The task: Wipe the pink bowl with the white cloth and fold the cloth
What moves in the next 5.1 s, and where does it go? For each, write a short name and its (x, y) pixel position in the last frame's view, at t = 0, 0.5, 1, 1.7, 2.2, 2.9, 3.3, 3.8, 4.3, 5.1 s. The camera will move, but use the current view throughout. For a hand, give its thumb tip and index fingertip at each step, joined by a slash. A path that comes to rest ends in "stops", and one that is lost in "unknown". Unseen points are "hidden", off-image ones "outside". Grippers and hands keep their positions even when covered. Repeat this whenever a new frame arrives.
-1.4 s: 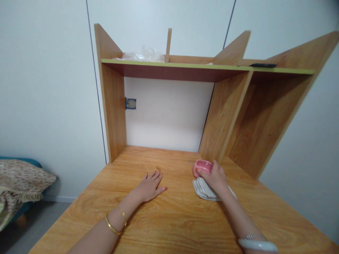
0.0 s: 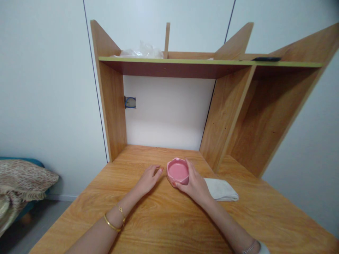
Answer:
pink faceted bowl: (179, 172) (172, 177) (166, 184) (165, 184) (165, 184) (137, 162) (129, 162) stops
left hand: (163, 170)/(162, 168) (163, 168)/(167, 170) (162, 173)/(164, 168) (163, 172)/(166, 171) (162, 171)/(165, 172) (130, 156)/(132, 153) (118, 157)/(119, 153) (118, 158)/(119, 154) (117, 158)/(114, 152) (146, 168)/(153, 167)
right hand: (176, 182)/(185, 159) (171, 190)/(180, 161) (167, 195)/(176, 165) (166, 196)/(175, 166) (163, 196)/(174, 167) (165, 191)/(176, 167) (165, 190)/(176, 167) (165, 191)/(175, 167) (173, 186)/(172, 171) (200, 185)/(196, 173)

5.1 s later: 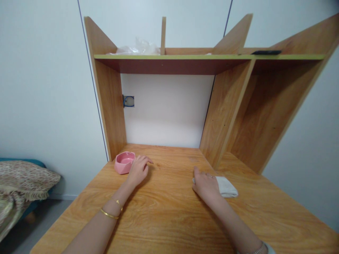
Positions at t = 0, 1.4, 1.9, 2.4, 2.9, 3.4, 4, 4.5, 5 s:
folded white cloth: (221, 187) (167, 187) (156, 189) (120, 186) (126, 185) (126, 186) (122, 185) (119, 180) (121, 180)
left hand: (146, 166)/(152, 165) (156, 173)/(157, 171) (139, 183)/(147, 176) (104, 185)/(110, 182) (122, 193)/(127, 185) (123, 188)/(130, 184) (134, 196)/(139, 190) (126, 189)/(135, 181) unknown
right hand: (199, 182)/(196, 170) (177, 197)/(163, 186) (173, 188)/(167, 182) (178, 192)/(167, 175) (179, 195)/(167, 176) (179, 196)/(166, 178) (178, 197)/(167, 181) (178, 196)/(167, 182) (173, 189)/(173, 175)

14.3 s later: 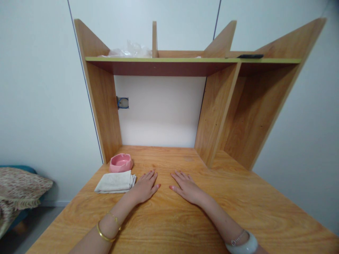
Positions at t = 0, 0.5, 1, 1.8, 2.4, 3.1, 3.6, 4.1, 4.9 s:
pink faceted bowl: (121, 164) (121, 164) (121, 164) (121, 164) (121, 164) (121, 164) (122, 163) (125, 159) (150, 168)

